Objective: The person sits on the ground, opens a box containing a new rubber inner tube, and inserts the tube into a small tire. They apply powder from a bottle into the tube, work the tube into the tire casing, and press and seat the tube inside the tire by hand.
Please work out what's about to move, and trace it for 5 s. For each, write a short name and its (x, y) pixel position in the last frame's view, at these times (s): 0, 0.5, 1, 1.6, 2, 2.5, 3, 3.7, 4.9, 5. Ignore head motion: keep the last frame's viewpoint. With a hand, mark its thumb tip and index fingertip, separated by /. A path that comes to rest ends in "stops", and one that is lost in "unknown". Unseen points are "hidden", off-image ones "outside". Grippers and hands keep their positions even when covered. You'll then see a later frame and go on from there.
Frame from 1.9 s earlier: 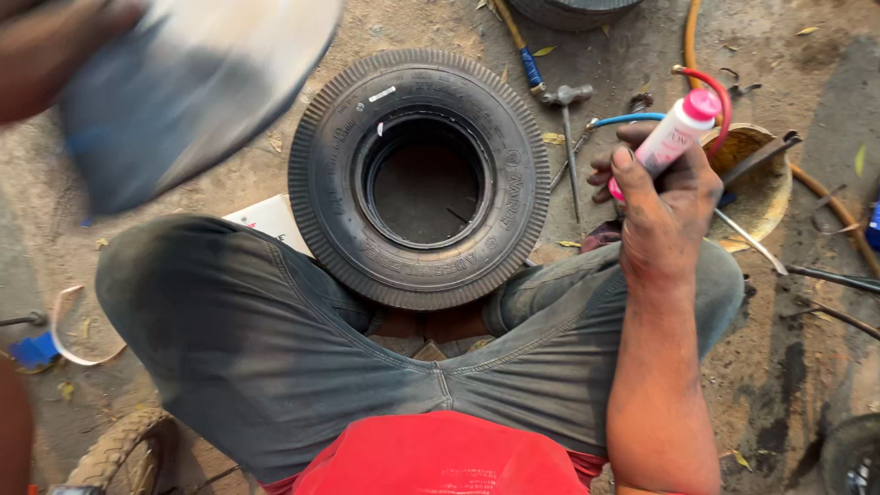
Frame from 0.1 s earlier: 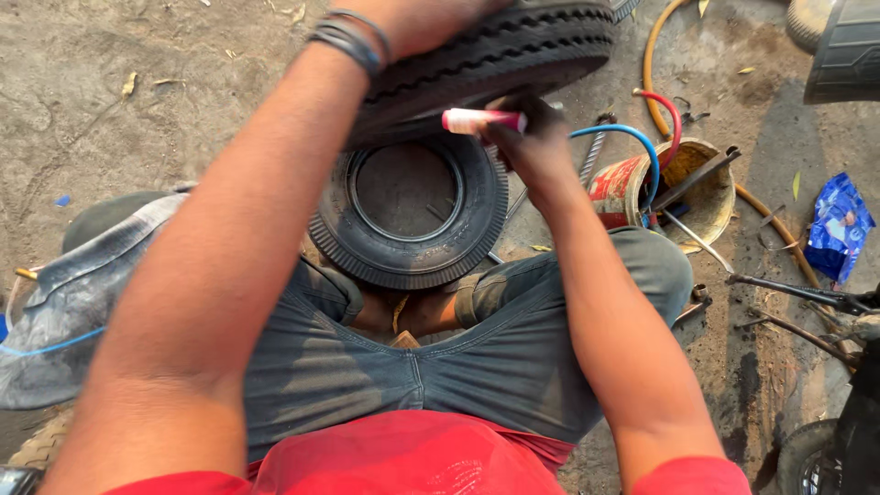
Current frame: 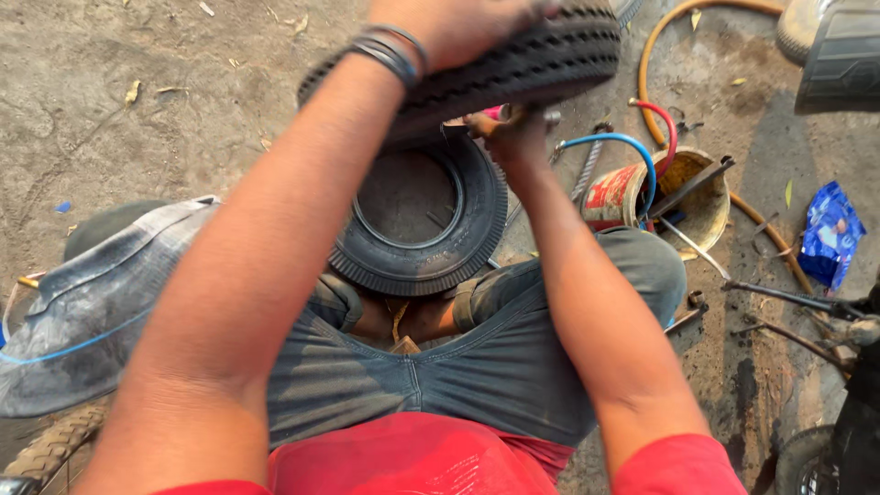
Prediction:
small black tire: (461, 71) (464, 66) (465, 57) (469, 57) (469, 56) (487, 72) (478, 62) (501, 80) (531, 32) (535, 32)
white and pink powder bottle: (487, 114) hidden hidden hidden (502, 127) (518, 152) (533, 176) (512, 172) stops
left hand: (540, 11)/(497, 21) (566, 9)/(500, 0) outside outside outside (631, 7)/outside outside outside outside outside
right hand: (466, 115)/(477, 107) (442, 95)/(455, 79) (455, 93)/(470, 78) (474, 94)/(486, 81) (480, 129)/(493, 114) (487, 114)/(502, 98) (542, 128)/(553, 128) (399, 146)/(405, 117) (395, 149)/(421, 88) (401, 144)/(420, 93)

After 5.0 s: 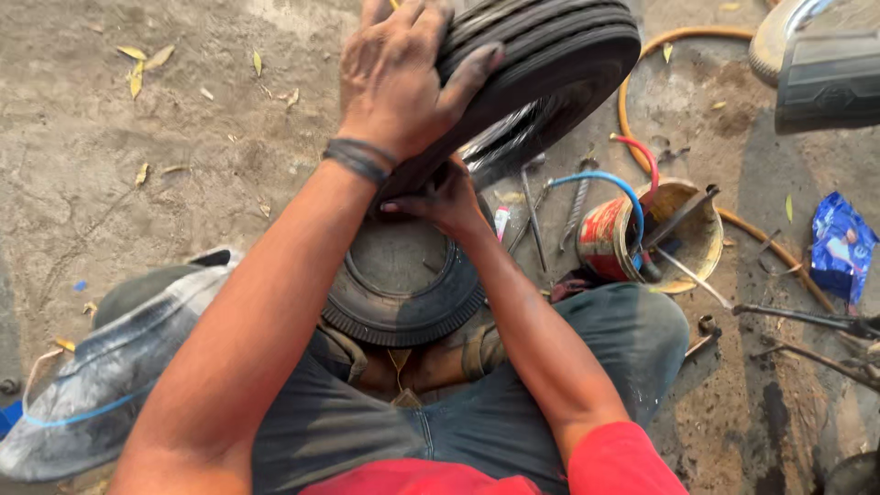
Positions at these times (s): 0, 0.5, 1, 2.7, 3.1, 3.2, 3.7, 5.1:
small black tire: (502, 103) (473, 118) (429, 134) (400, 221) stops
gray rubber inner tube with blue stripe: (110, 368) (110, 368) (110, 368) (427, 140) (444, 197) (443, 201) (430, 190) (435, 198)
left hand: (489, 57)/(437, 41) (453, 54)/(414, 53) (420, 47)/(372, 84) unknown
right hand: (388, 212)/(403, 162) (381, 216)/(392, 171) (422, 170)/(388, 134) (448, 189)/(465, 178) (410, 228)/(427, 244) (413, 236)/(434, 255) (411, 225)/(417, 193) (386, 252)/(393, 238)

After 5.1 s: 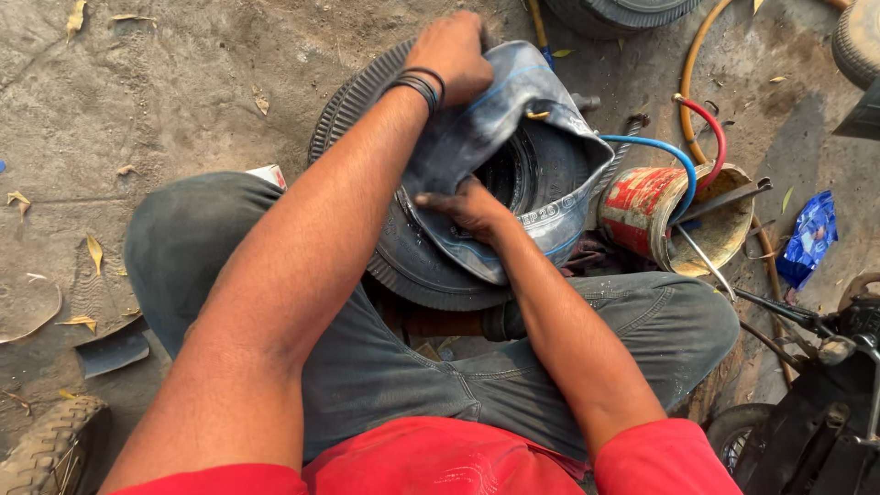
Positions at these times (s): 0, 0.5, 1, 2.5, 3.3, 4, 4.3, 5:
small black tire: (474, 193) (474, 193) (474, 193) (474, 193) (474, 193) (474, 193) (494, 212) (487, 210)
gray rubber inner tube with blue stripe: (506, 158) (522, 129) (511, 133) (519, 132) (519, 140) (516, 122) (489, 119) (562, 185)
right hand: (423, 200)/(424, 179) (464, 198)/(483, 155) (429, 223)/(428, 202) (402, 199)/(439, 172) (419, 149)/(414, 147) (371, 194)/(388, 169) (420, 278)/(418, 247) (440, 204)/(445, 195)

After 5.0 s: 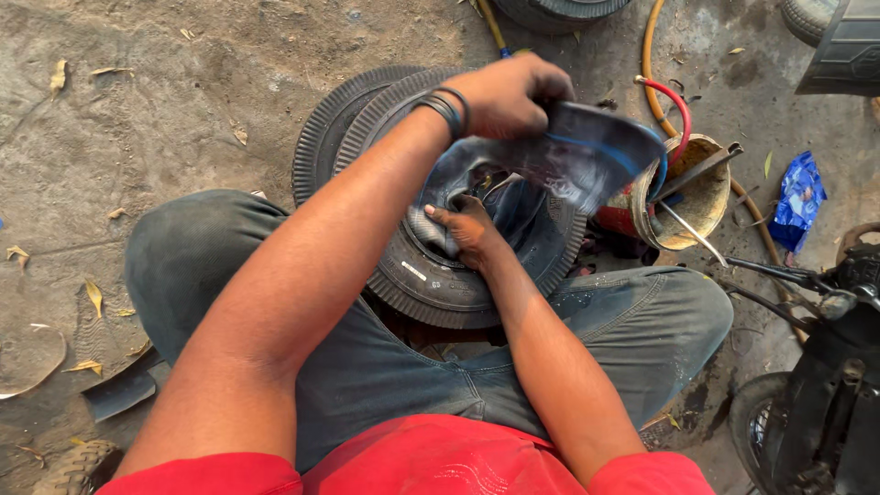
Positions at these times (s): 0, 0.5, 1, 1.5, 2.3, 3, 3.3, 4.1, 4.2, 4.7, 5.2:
gray rubber inner tube with blue stripe: (536, 172) (522, 151) (508, 158) (443, 134) (491, 180) (483, 167) (489, 167) (472, 168) (472, 166) (474, 138) (457, 138)
left hand: (534, 123)/(560, 113) (518, 84)/(522, 55) (498, 111)/(507, 88) (417, 59)/(420, 23) (519, 102)/(530, 89) (528, 9)/outside (503, 79)/(505, 68) (453, 205)/(431, 179) (450, 199)/(433, 186) (458, 237)/(453, 221) (455, 235)/(446, 208)
right hand: (424, 207)/(429, 199) (412, 179)/(443, 174) (403, 188)/(438, 188) (358, 199)/(360, 180) (411, 149)/(425, 145) (390, 151)/(402, 165) (394, 144)/(392, 164) (538, 213)/(560, 183) (537, 198)/(543, 176) (514, 111)/(542, 32) (508, 141)/(528, 126)

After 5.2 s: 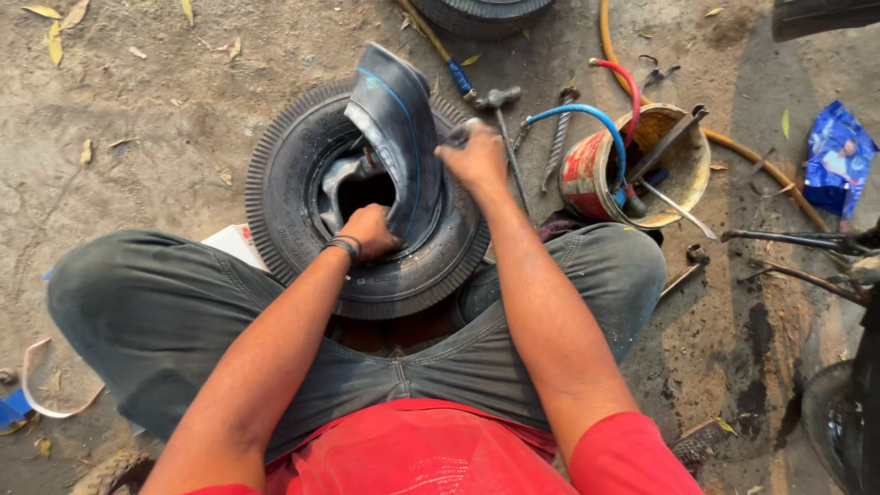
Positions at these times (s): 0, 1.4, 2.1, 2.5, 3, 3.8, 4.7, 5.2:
gray rubber inner tube with blue stripe: (388, 151) (388, 153) (395, 160) (397, 149) (403, 193) (384, 198) (375, 196) (366, 190)
left hand: (405, 241)/(398, 218) (426, 212)/(424, 183) (427, 219)/(429, 195) (382, 150)/(421, 162) (371, 130)/(389, 132) (354, 131)/(380, 135) (374, 139)/(397, 138) (382, 138)/(402, 137)
right hand: (432, 146)/(451, 130) (425, 149)/(436, 133) (450, 104)/(451, 91) (451, 102)/(455, 66) (442, 176)/(445, 144) (376, 178)/(371, 145) (365, 165)/(380, 136) (361, 174)/(388, 139)

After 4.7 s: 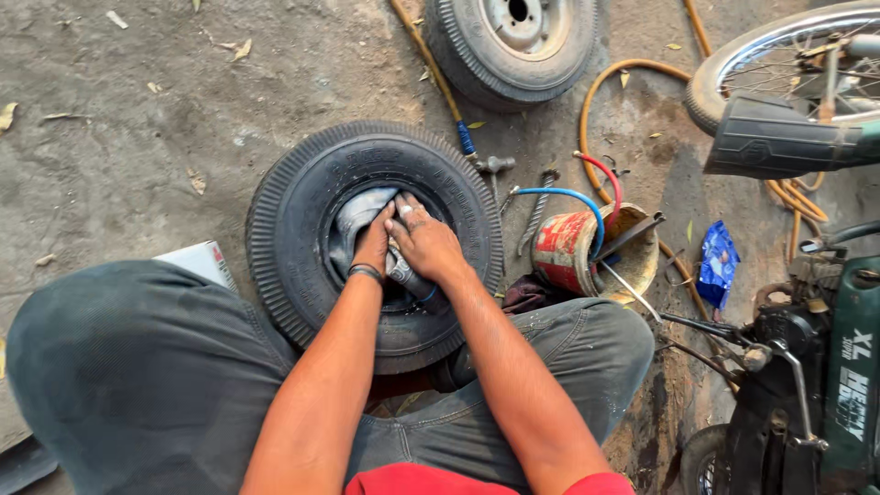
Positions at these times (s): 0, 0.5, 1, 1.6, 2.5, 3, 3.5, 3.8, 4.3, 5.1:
gray rubber inner tube with blue stripe: (382, 247) (376, 241) (382, 239) (383, 236) (392, 241) (385, 240) (388, 237) (383, 230) (378, 229) (389, 240)
left hand: (394, 193)/(410, 194) (402, 194)/(417, 195) (414, 207)/(423, 214) (412, 189)/(424, 201) (422, 218)/(412, 205) (420, 199)/(416, 198) (422, 250)/(413, 256) (428, 227)/(421, 223) (423, 198)/(419, 194) (422, 230)/(415, 215)
right hand: (386, 219)/(399, 191) (382, 228)/(408, 197) (397, 245)/(420, 226) (412, 231)/(437, 214) (418, 278)/(429, 250) (413, 270)/(432, 246) (422, 280)/(431, 262) (413, 281)/(432, 243) (438, 252)/(452, 238) (440, 264)/(472, 254)

